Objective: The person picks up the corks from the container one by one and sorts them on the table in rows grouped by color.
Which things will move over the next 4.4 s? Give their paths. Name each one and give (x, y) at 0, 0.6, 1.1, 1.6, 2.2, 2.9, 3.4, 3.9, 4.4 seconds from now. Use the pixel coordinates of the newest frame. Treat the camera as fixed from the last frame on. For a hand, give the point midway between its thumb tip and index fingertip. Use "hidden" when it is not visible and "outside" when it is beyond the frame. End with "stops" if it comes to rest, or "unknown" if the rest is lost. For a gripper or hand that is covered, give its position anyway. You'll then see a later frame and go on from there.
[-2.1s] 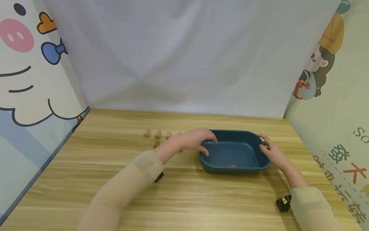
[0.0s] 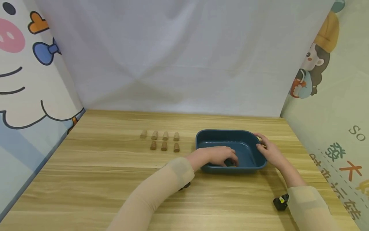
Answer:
brown cork: (230, 165) (230, 163) (222, 151) (203, 137) (174, 132) (148, 135) (142, 142) (141, 145) (142, 145)
left hand: (227, 165) (226, 161) (217, 150) (200, 138) (173, 133) (149, 135) (143, 141) (142, 144) (142, 144)

